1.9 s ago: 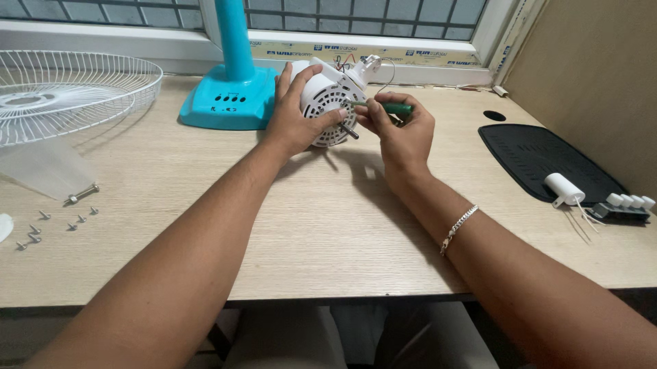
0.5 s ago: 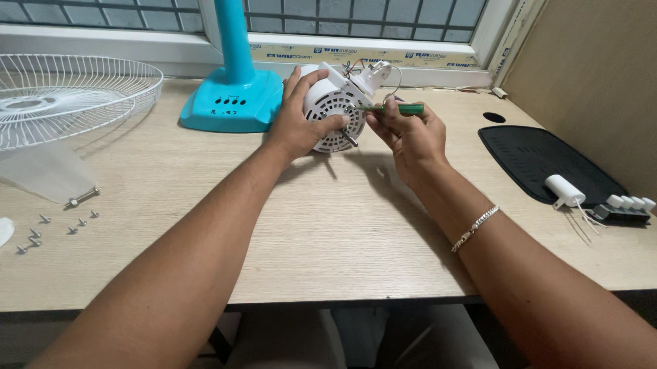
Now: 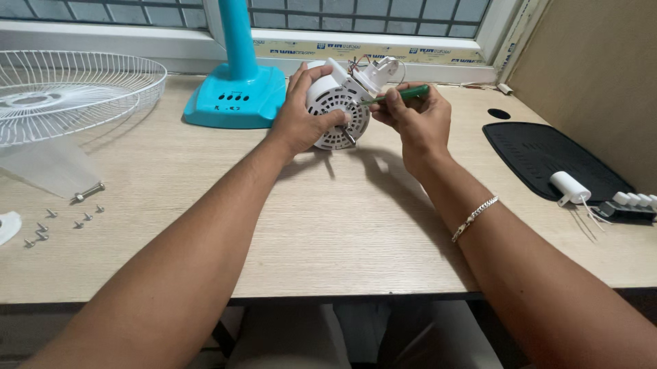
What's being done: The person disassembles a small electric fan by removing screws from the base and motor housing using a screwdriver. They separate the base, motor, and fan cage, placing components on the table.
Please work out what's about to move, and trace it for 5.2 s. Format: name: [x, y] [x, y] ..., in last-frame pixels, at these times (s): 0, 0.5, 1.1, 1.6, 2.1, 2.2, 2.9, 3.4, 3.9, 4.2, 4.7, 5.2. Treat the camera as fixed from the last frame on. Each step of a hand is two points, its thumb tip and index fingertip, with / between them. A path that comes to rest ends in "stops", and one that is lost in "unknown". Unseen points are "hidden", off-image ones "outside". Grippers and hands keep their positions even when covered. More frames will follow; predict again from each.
green-handled screwdriver: [400, 95] [401, 93] [406, 90] [409, 103] [388, 107] [386, 106] [381, 103] [389, 105] [409, 128] [412, 129] [394, 135] [384, 140]
small silver screw: [358, 104] [358, 104] [358, 104] hidden hidden hidden hidden hidden [385, 148] [388, 144] [371, 147] hidden
left hand: [347, 121]/[329, 68] [347, 121]/[331, 68] [350, 122]/[334, 68] [361, 119]/[330, 68] [353, 101]/[329, 67] [353, 101]/[329, 67] [352, 103]/[327, 68] [357, 117]/[329, 69] stops
right hand: [391, 89]/[397, 90] [391, 85]/[396, 88] [397, 82]/[400, 85] [397, 91]/[399, 101] [356, 107]/[360, 112] [355, 106]/[359, 112] [352, 103]/[357, 112] [365, 111]/[368, 121] [390, 148]/[395, 143] [392, 142]/[398, 141] [372, 147]/[381, 143] [372, 150]/[370, 136]

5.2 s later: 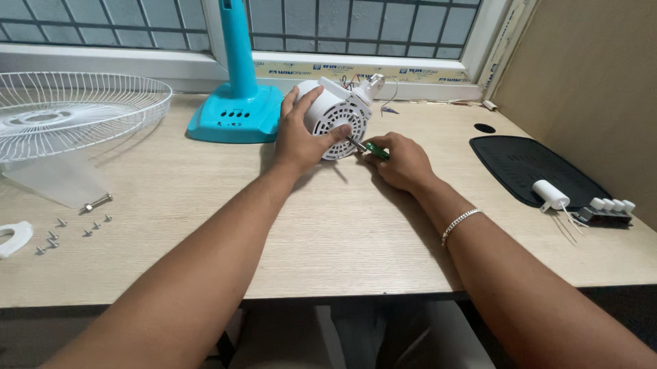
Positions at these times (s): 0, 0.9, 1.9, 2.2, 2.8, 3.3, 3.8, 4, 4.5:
green-handled screwdriver: [377, 152] [409, 118] [362, 137] [347, 143] [310, 148] [315, 162] [316, 161] [316, 160] [384, 126]
small silver screw: hidden hidden hidden hidden [176, 155] hidden hidden hidden [124, 183]
left hand: [352, 130]/[318, 89] [346, 140]/[326, 94] [329, 143]/[329, 122] [325, 144]/[331, 128] [197, 152]/[195, 145] [147, 171]/[147, 167] [111, 191]/[98, 187] [111, 189]/[96, 182] [266, 179]/[260, 166]
right hand: [366, 161]/[364, 148] [388, 110]/[387, 104] [339, 132]/[341, 136] [324, 137]/[328, 138] [294, 161]/[290, 153] [295, 171]/[301, 167] [294, 168]/[302, 167] [296, 167]/[303, 169] [357, 110]/[346, 121]

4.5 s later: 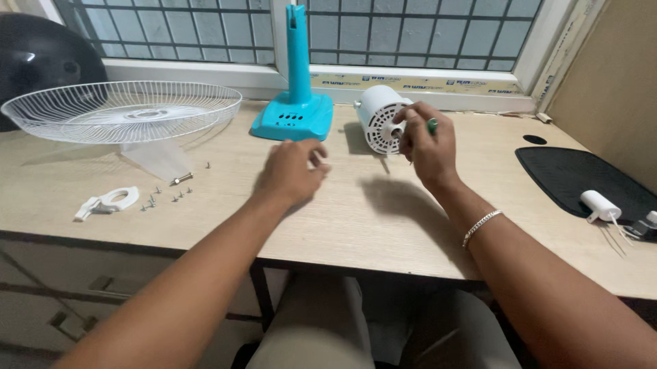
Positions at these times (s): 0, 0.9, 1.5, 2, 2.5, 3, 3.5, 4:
white fan motor housing: [384, 119] [398, 118] [379, 119] [394, 123] [387, 119] [389, 117] [387, 117] [379, 116]
green-handled screwdriver: [431, 127] [457, 135] [445, 138] [438, 137] [443, 126] [436, 122] [438, 115] [447, 124]
left hand: [325, 169]/[321, 158] [384, 115]/[373, 103] [356, 130]/[363, 98] [373, 132]/[379, 106] [381, 133]/[354, 114] [385, 138]/[363, 113] [388, 141]/[359, 90] [381, 141]/[344, 90]
right hand: [408, 113]/[398, 122] [483, 113]/[449, 132] [443, 115]/[430, 139] [431, 127]/[416, 133] [440, 116]/[424, 119] [442, 116]/[427, 116] [450, 110]/[431, 110] [461, 112]/[440, 118]

